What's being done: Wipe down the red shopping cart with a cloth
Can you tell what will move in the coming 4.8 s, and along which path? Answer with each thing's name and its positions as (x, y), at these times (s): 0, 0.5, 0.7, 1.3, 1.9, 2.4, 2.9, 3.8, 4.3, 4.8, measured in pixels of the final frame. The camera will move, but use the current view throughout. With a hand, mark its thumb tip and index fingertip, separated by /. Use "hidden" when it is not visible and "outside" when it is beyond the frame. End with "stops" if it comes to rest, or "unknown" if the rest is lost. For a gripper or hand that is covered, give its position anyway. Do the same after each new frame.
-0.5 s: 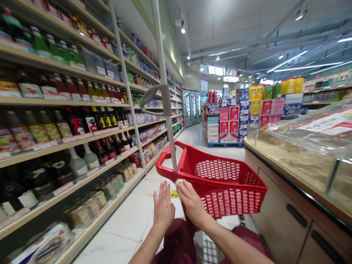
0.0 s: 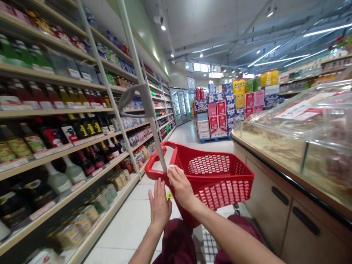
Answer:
small crumpled white cloth: (171, 169) (190, 172) (222, 172) (231, 171) (247, 172) (204, 173) (179, 173) (155, 166) (178, 202) (176, 180)
left hand: (165, 199)/(164, 181) (181, 189)/(184, 173) (184, 189)/(186, 174) (193, 190)/(193, 176) (193, 191)/(193, 176) (170, 192)/(173, 175) (155, 187)/(156, 171) (153, 191)/(157, 172) (155, 191)/(157, 172) (159, 192)/(160, 174)
right hand: (172, 185)/(166, 178) (195, 182)/(189, 173) (221, 181)/(213, 171) (239, 180)/(230, 171) (245, 178)/(237, 169) (208, 179)/(201, 170) (184, 180)/(177, 171) (165, 171)/(152, 168) (178, 209)/(169, 205) (181, 194)/(173, 187)

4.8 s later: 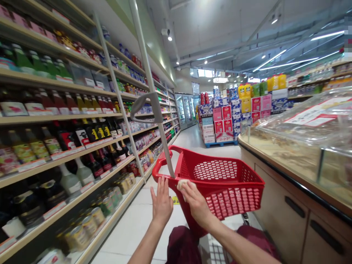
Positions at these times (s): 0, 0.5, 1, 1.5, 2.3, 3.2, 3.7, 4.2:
small crumpled white cloth: (183, 184) (191, 179) (203, 199) (217, 197) (227, 191) (236, 178) (254, 189) (258, 194)
left hand: (166, 196)/(167, 178) (179, 195)/(184, 178) (188, 198)/(194, 181) (202, 197)/(206, 182) (209, 196)/(210, 181) (214, 196)/(215, 181) stops
right hand: (188, 198)/(180, 191) (196, 198)/(189, 189) (208, 207)/(200, 199) (223, 206)/(215, 196) (233, 202)/(227, 192) (245, 196)/(239, 186) (259, 200)/(251, 188) (268, 201)/(259, 187)

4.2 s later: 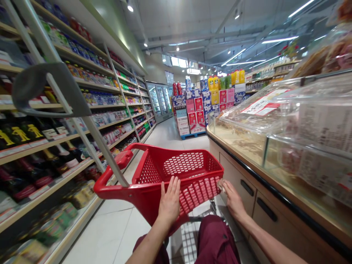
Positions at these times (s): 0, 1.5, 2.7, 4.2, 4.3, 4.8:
small crumpled white cloth: (221, 184) (187, 196) (160, 211) (92, 138) (105, 152) (113, 159)
left hand: (176, 199)/(180, 180) (168, 207)/(172, 188) (133, 233)/(137, 207) (112, 208)/(115, 183) stops
right hand: (229, 189)/(222, 178) (193, 203)/(185, 196) (165, 214)/(154, 209) (107, 154)/(87, 148) (111, 169)/(92, 165) (114, 174)/(96, 171)

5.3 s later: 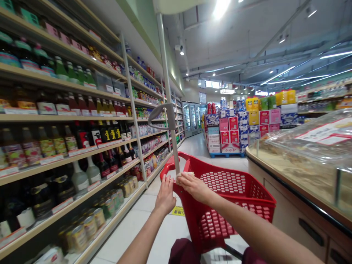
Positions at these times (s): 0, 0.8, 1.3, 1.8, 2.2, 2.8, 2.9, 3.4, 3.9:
small crumpled white cloth: (183, 176) (194, 184) (211, 185) (227, 186) (243, 189) (256, 192) (263, 193) (251, 191) (247, 190)
left hand: (170, 196)/(172, 178) (181, 191)/(182, 177) (198, 199)/(199, 184) (205, 199)/(206, 184) (204, 199)/(205, 183) (209, 204)/(213, 187) (210, 203)/(213, 187) (216, 202)/(214, 186) (219, 205)/(217, 188)
right hand: (183, 183)/(176, 177) (198, 189)/(193, 181) (217, 193)/(210, 184) (234, 195)/(225, 186) (250, 201)/(241, 188) (261, 204)/(252, 190) (266, 205)/(258, 190) (256, 203)/(248, 189) (256, 203)/(246, 189)

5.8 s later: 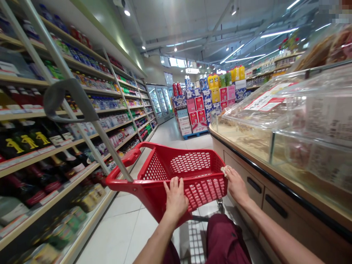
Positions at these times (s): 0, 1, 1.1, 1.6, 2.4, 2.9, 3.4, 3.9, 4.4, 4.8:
small crumpled white cloth: (225, 170) (215, 181) (212, 197) (193, 185) (170, 183) (167, 193) (149, 214) (135, 210) (100, 146) (102, 147)
left hand: (185, 196)/(182, 179) (183, 196)/(181, 179) (183, 196)/(182, 179) (183, 197)/(181, 180) (155, 203)/(157, 184) (144, 199)/(147, 181) (122, 203)/(127, 181) (117, 200)/(128, 182) (118, 202)/(128, 182) (118, 205)/(127, 183)
right hand: (228, 178)/(220, 169) (219, 192)/(210, 187) (218, 201)/(207, 196) (204, 197)/(195, 191) (181, 199)/(172, 192) (173, 202)/(162, 198) (155, 211)/(144, 210) (143, 213)/(132, 212) (113, 157)/(97, 155) (113, 161)/(99, 159)

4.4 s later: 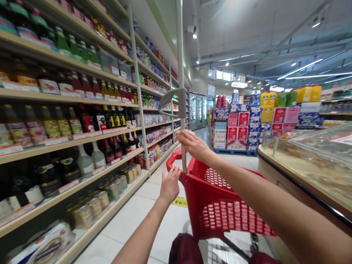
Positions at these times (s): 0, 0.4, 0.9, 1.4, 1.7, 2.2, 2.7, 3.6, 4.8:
small crumpled white cloth: (180, 135) (181, 136) (182, 126) (186, 132) (192, 170) (214, 179) (258, 191) (265, 193) (249, 190)
left hand: (175, 183)/(183, 170) (174, 185)/(182, 171) (174, 185)/(182, 170) (173, 186)/(182, 170) (172, 185)/(181, 170) (202, 191)/(205, 177) (215, 198)/(216, 182) stops
right hand: (186, 146)/(176, 141) (185, 149)/(176, 145) (185, 145)/(177, 139) (190, 146)/(180, 140) (196, 180)/(189, 172) (223, 192)/(214, 181) (268, 208)/(256, 191) (272, 210)/(259, 192) (260, 206)/(247, 190)

